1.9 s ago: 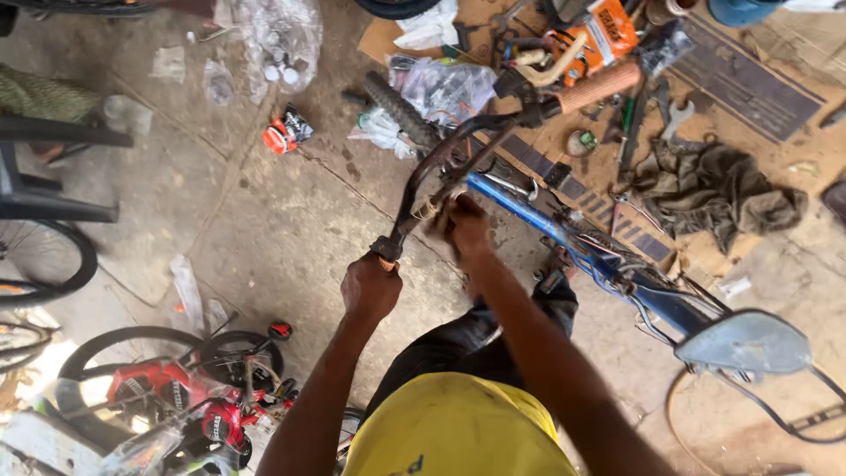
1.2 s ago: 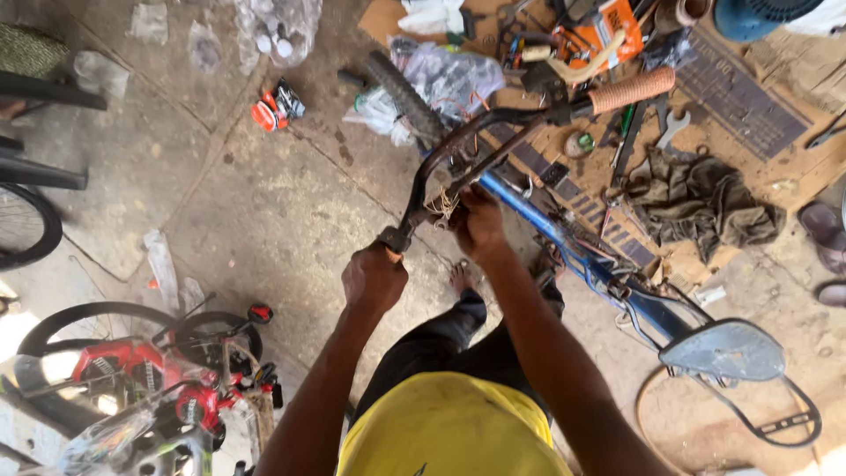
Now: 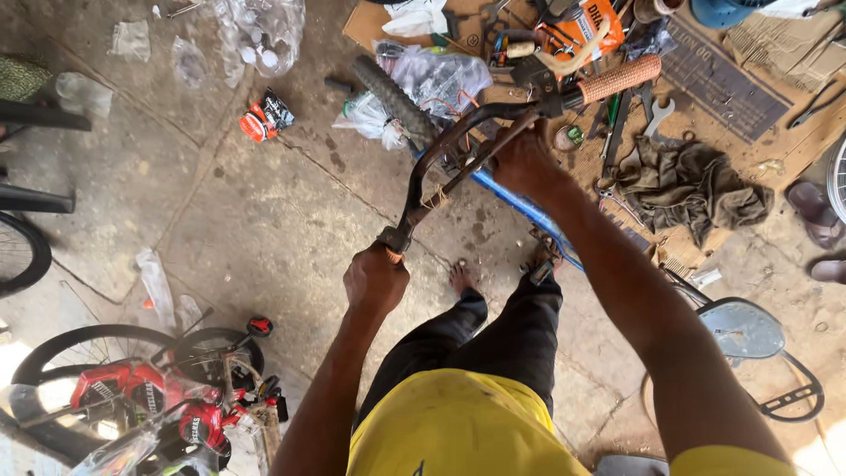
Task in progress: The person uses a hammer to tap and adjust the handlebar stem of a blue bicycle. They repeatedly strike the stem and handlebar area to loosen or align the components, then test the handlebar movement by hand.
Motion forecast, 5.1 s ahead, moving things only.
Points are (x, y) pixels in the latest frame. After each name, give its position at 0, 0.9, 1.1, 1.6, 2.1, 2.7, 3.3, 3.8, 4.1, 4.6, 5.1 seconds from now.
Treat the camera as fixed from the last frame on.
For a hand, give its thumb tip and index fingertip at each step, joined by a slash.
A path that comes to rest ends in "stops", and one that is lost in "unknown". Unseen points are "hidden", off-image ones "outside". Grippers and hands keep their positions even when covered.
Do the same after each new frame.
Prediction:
small steel open-end wrench: hidden hidden (487, 170) (462, 190) (487, 169) (490, 165) (461, 188) hidden hidden hidden hidden
right hand: (502, 163)/(495, 158) (489, 157)/(486, 156) (499, 170)/(499, 161) (462, 198)/(457, 191) (481, 163)/(477, 163) (502, 172)/(501, 169) (470, 190)/(463, 187) (491, 153)/(485, 146) (465, 193)/(463, 187) (495, 167)/(493, 160) (501, 157)/(510, 162)

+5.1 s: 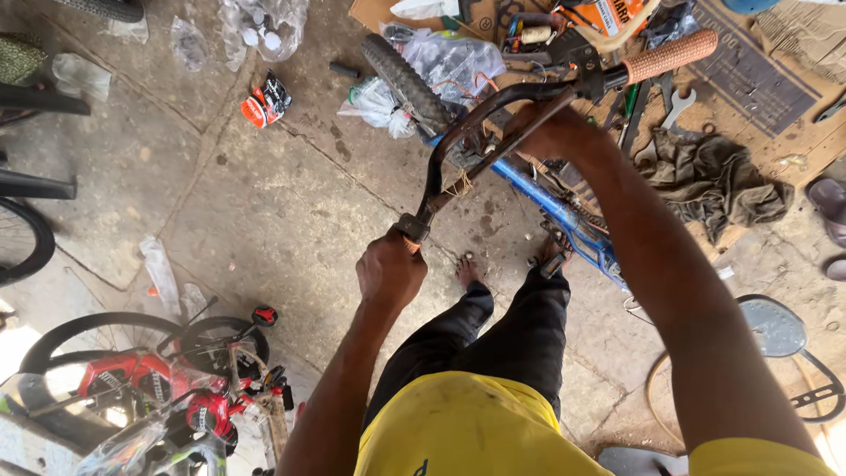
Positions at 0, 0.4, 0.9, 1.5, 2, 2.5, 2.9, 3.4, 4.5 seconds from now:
blue bicycle: (553, 208) (552, 209) (542, 220) (543, 228) (555, 211) (560, 202) (557, 199) (550, 201) (572, 196)
small steel open-end wrench: hidden (509, 161) (500, 162) (489, 163) (485, 157) (502, 155) (472, 183) (508, 143) (513, 139)
left hand: (415, 253)/(408, 243) (413, 257)/(409, 248) (400, 254)/(395, 241) (406, 255)/(388, 256) (407, 244)/(395, 247) (395, 235)/(393, 234) (397, 229)/(395, 233) (401, 234)/(404, 232) (427, 219)/(426, 217)
right hand: (511, 149)/(521, 154) (517, 153)/(518, 149) (500, 214)/(492, 209) (493, 158)/(487, 151) (487, 156)/(481, 152) (486, 159)/(487, 156) (463, 179)/(454, 183) (510, 140)/(511, 137) (516, 138)/(518, 140)

